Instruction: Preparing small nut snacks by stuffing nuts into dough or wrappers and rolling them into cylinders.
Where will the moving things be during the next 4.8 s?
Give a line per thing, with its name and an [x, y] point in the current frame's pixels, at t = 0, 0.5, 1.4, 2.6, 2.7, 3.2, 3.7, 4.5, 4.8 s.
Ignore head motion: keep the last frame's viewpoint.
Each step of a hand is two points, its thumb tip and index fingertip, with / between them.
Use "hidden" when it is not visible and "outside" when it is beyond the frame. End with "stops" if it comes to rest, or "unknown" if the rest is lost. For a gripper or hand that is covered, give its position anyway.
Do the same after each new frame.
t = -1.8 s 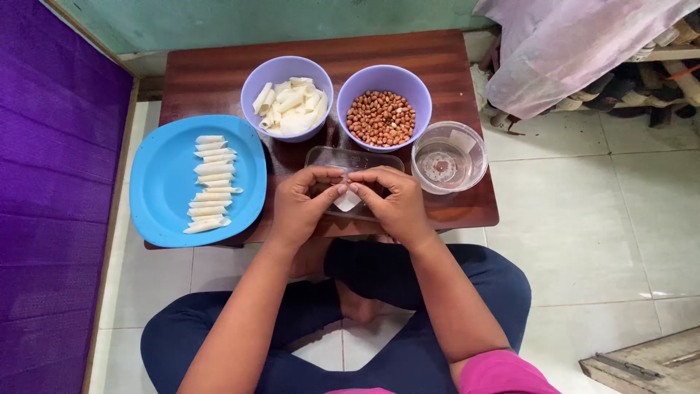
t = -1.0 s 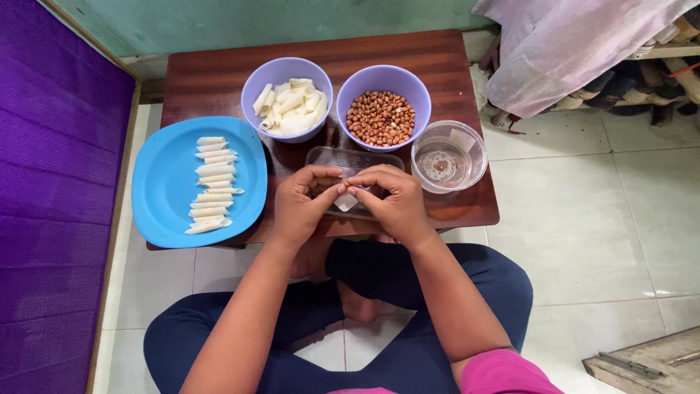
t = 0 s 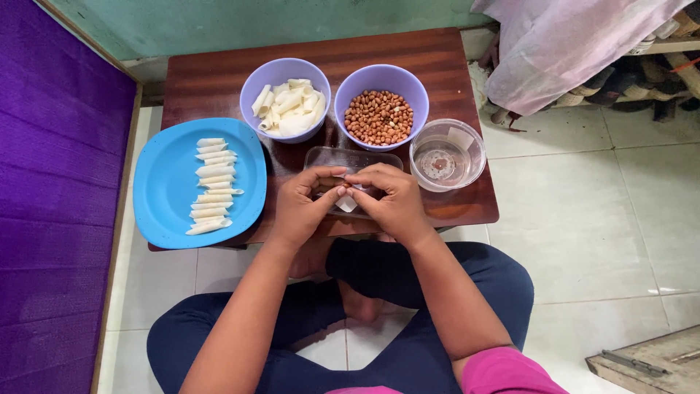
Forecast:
left hand: [348, 191]/[346, 170] [346, 190]/[340, 166] [346, 190]/[341, 169] [348, 189]/[341, 175] [348, 189]/[340, 176] [348, 191]/[338, 181] [348, 194]/[335, 185] [346, 196]/[333, 191] [343, 197]/[333, 193]

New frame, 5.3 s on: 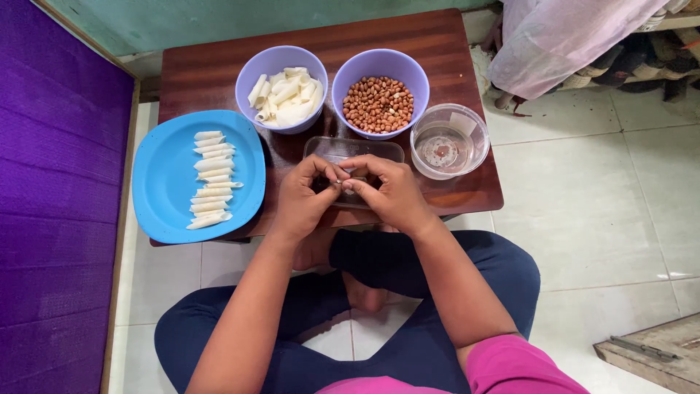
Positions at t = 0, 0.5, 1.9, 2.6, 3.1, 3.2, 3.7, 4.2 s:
left hand: [344, 188]/[334, 185] [346, 187]/[337, 176] [351, 187]/[342, 172] [350, 184]/[340, 172] [352, 188]/[342, 173] [352, 189]/[341, 173] stops
right hand: [345, 185]/[341, 168] [344, 185]/[343, 169] [355, 186]/[349, 180] [359, 188]/[349, 181] [352, 185]/[348, 176] stops

